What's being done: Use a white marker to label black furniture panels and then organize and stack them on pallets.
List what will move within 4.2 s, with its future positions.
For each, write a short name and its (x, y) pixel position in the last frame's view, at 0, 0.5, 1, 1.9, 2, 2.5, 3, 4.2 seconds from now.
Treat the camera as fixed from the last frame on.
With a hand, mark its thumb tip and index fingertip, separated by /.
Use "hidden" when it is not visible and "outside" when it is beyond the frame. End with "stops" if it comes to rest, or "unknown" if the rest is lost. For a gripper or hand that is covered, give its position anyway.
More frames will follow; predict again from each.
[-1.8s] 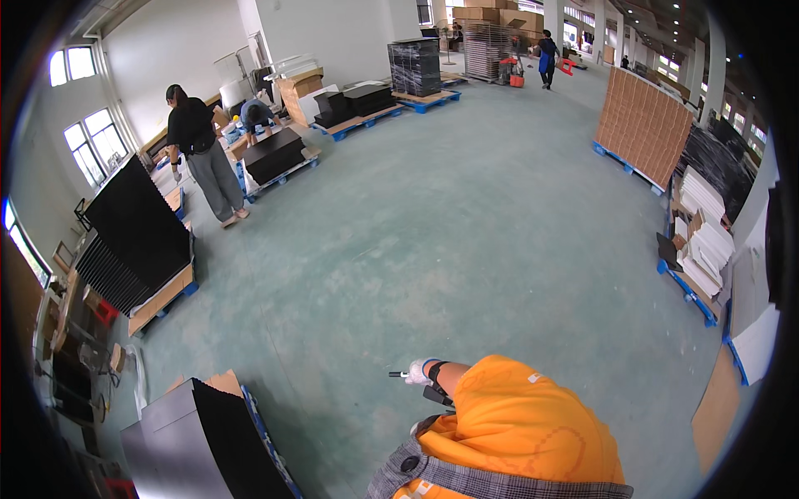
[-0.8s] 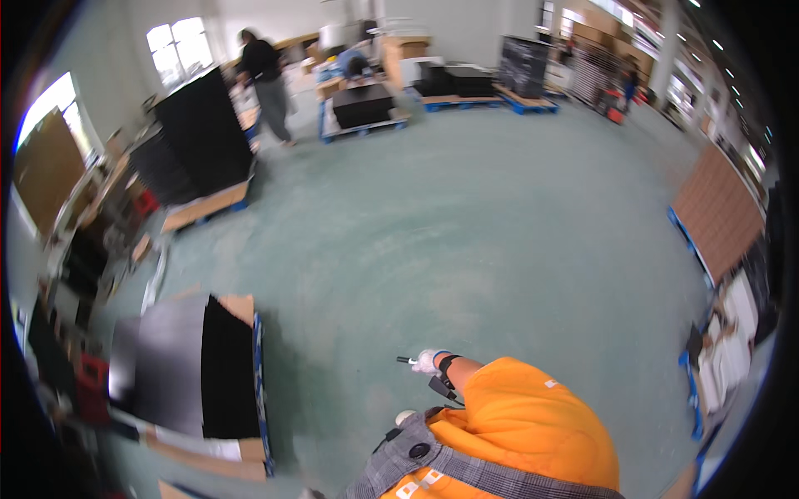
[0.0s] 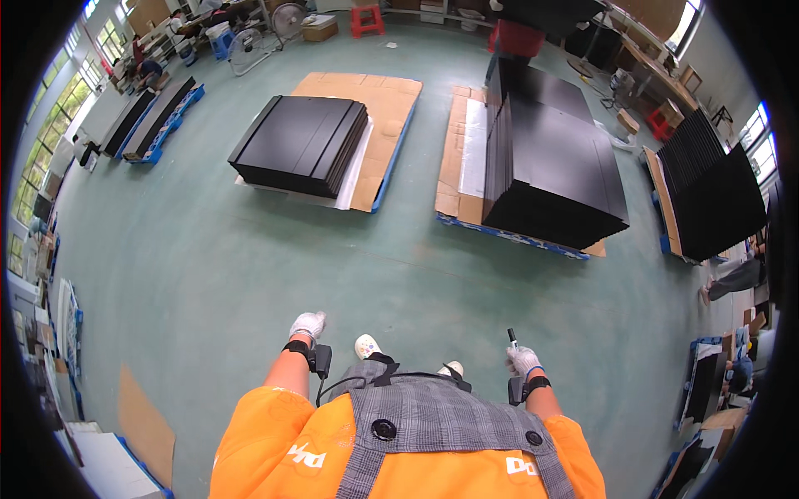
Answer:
white marker with black cap: (513, 341) (447, 270) (410, 229) (341, 187) (326, 181) (322, 188) (315, 159) (348, 165)
left hand: (319, 314)/(317, 326) (256, 329)/(263, 341) (234, 305)/(242, 316) (196, 240)/(200, 251) (195, 228)/(198, 238) (200, 211)/(199, 222) (204, 186)/(203, 194) (252, 142)/(248, 147)
right hand: (507, 349)/(508, 357) (444, 281)/(453, 291) (405, 239)/(414, 249) (336, 194)/(340, 200) (320, 189)/(324, 196) (316, 193)/(319, 200) (308, 162)/(314, 170) (343, 165)/(352, 168)

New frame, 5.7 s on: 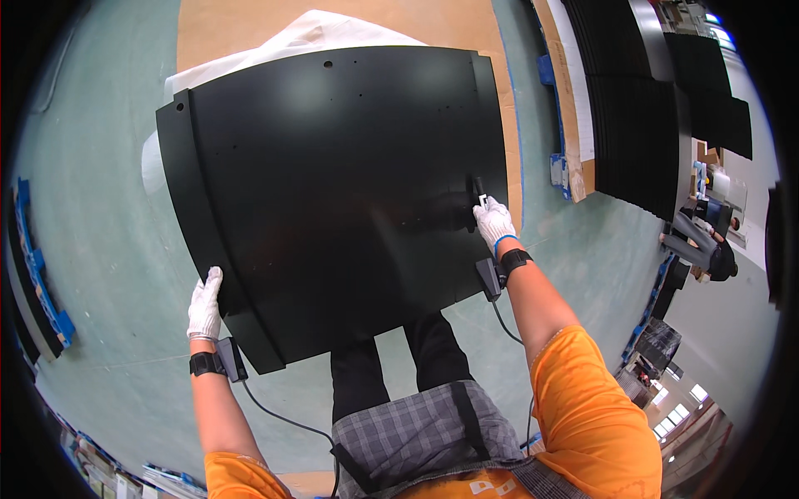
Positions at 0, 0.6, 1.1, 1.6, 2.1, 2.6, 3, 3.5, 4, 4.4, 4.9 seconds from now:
white marker with black cap: (482, 196) (460, 212) (470, 352) (712, 391) (751, 274) (740, 238) (751, 243) (741, 241) (735, 237) (749, 255) (761, 305)
black furniture panel: (343, 200) (294, 263) (446, 413) (681, 400) (713, 293) (659, 229) (668, 223) (673, 209) (661, 200) (672, 200) (723, 251)
left hand: (216, 270)/(210, 275) (223, 445)/(193, 405) outside (720, 426)/(708, 410) (687, 368)/(684, 322) (643, 321)/(620, 279) (622, 310)/(570, 281) (587, 306)/(536, 280) (573, 303)/(525, 278) (560, 302)/(511, 281) (631, 355)/(586, 318)
right hand: (477, 206)/(485, 205) (454, 230)/(456, 225) (471, 378)/(462, 365) (703, 425)/(706, 382) (740, 291)/(729, 285) (732, 241)/(722, 236) (744, 245)/(734, 242) (731, 249)/(725, 247) (724, 244)/(721, 242) (739, 267)/(731, 258) unknown

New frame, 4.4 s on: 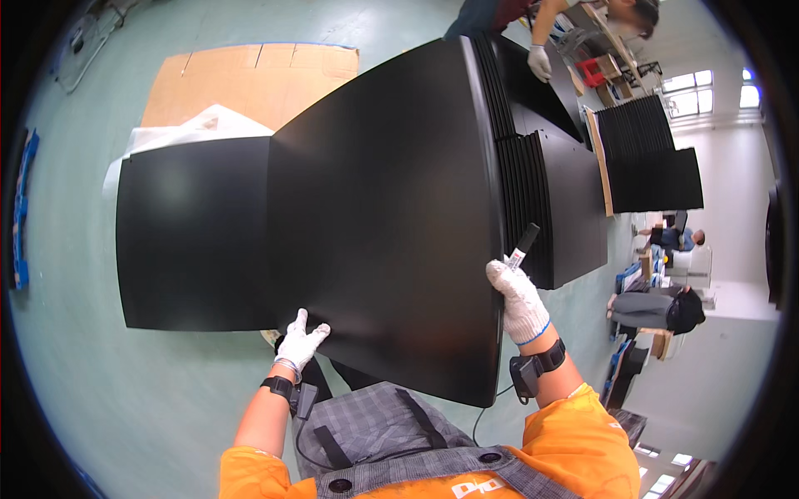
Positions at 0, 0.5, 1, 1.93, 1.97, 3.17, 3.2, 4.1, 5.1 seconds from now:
white marker with black cap: (521, 251) (414, 257) (227, 274) (518, 239) (517, 239) (462, 255) (466, 259) (515, 371) (513, 442)
black furniture panel: (387, 225) (341, 224) (269, 232) (396, 227) (396, 227) (358, 242) (362, 244) (467, 279) (565, 354)
left hand: (329, 330)/(300, 312) (308, 336)/(289, 309) (240, 366)/(220, 320) (294, 293)/(263, 292) (294, 294)/(262, 294) (252, 262)/(254, 275) (253, 267)/(255, 279) (248, 352)/(229, 315) (527, 296)/(505, 273)
right hand: (492, 265)/(480, 261) (376, 306)/(376, 244) (215, 335)/(270, 238) (511, 247)/(497, 248) (510, 248)/(496, 248) (457, 247)/(450, 259) (459, 252)/(453, 262) (514, 365)/(501, 359) (518, 435)/(511, 426)

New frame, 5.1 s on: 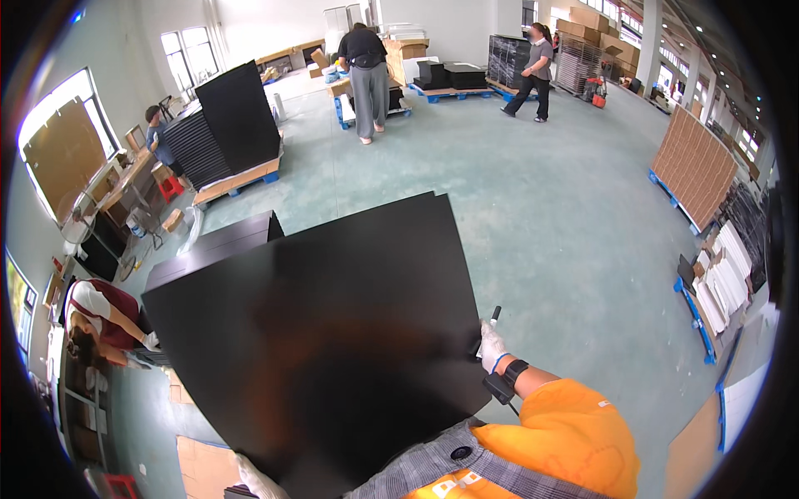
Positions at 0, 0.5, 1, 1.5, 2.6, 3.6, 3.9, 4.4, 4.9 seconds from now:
white marker with black cap: (493, 321) (502, 303) (478, 259) (422, 214) (329, 182) (264, 200) (254, 204) (251, 205) (249, 212)
black furniture panel: (325, 337) (359, 293) (342, 241) (305, 221) (252, 228) (223, 271) (219, 274) (216, 277) (215, 284)
left hand: (235, 458)/(240, 451) (251, 373)/(257, 375) (238, 296)/(243, 304) (227, 283)/(231, 294) (217, 298)/(220, 310) (226, 306)/(232, 328) (220, 309)/(221, 331) (212, 304)/(214, 327) (219, 308)/(205, 334)
right hand: (480, 320)/(469, 332) (495, 297)/(484, 304) (469, 254)/(459, 264) (414, 210)/(410, 223) (321, 183)/(326, 195) (258, 204)/(264, 210) (249, 209)/(256, 214) (245, 213)/(251, 220) (245, 218)/(252, 222)

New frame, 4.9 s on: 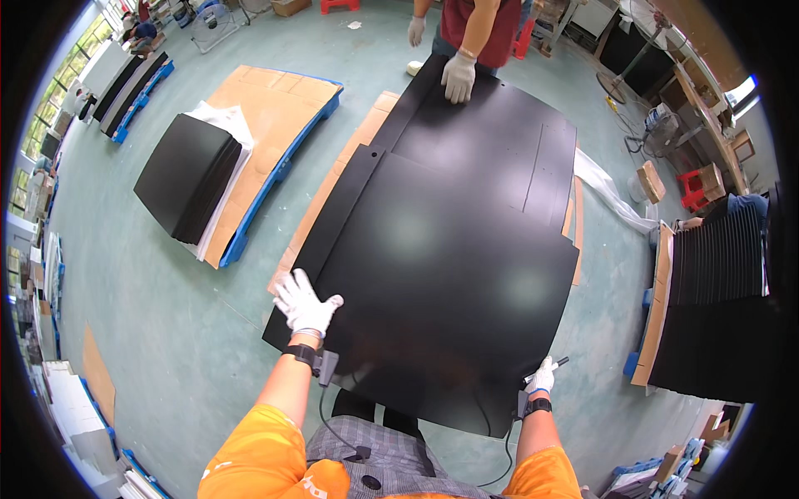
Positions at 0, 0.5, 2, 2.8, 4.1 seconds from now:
white marker with black cap: (556, 366) (549, 360) (540, 373) (546, 366) (459, 165)
black furniture panel: (427, 287) (426, 282) (441, 298) (435, 285) (414, 294)
left hand: (338, 299)/(296, 271) (323, 294)/(281, 280) (295, 372)/(325, 379) (324, 359)/(353, 345) (347, 377)/(355, 395)
right hand: (550, 355)/(541, 360) (543, 353)/(535, 360) (527, 380)/(531, 391) (536, 376)/(544, 387) (461, 177)/(461, 179)

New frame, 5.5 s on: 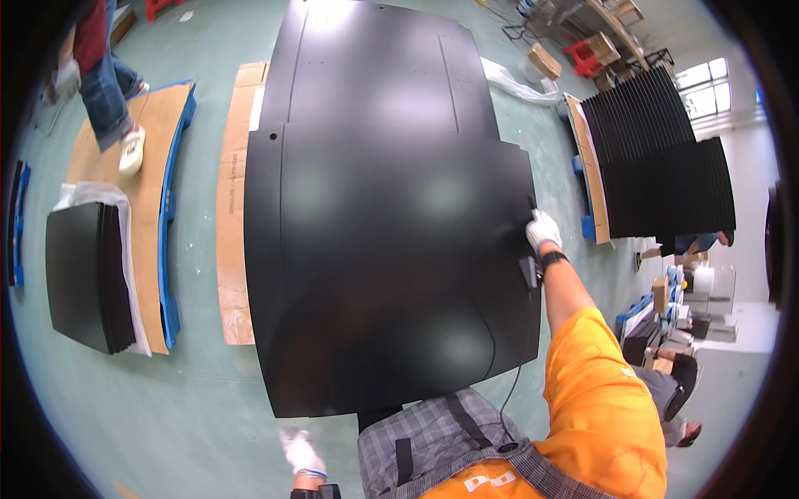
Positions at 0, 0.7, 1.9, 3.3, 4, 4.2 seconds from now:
white marker with black cap: (534, 212) (518, 253) (513, 347) (218, 369) (211, 330) (176, 349)
black furniture panel: (393, 268) (418, 260) (395, 245) stops
left hand: (303, 424)/(286, 420) (268, 370)/(238, 354) (312, 412)/(308, 390) outside (186, 494)/(188, 492) (153, 482)/(156, 480)
right hand: (542, 222)/(540, 218) (524, 258)/(518, 264) (511, 363)/(505, 364) (236, 387)/(240, 387) (217, 346)/(220, 347) (182, 366)/(184, 367)

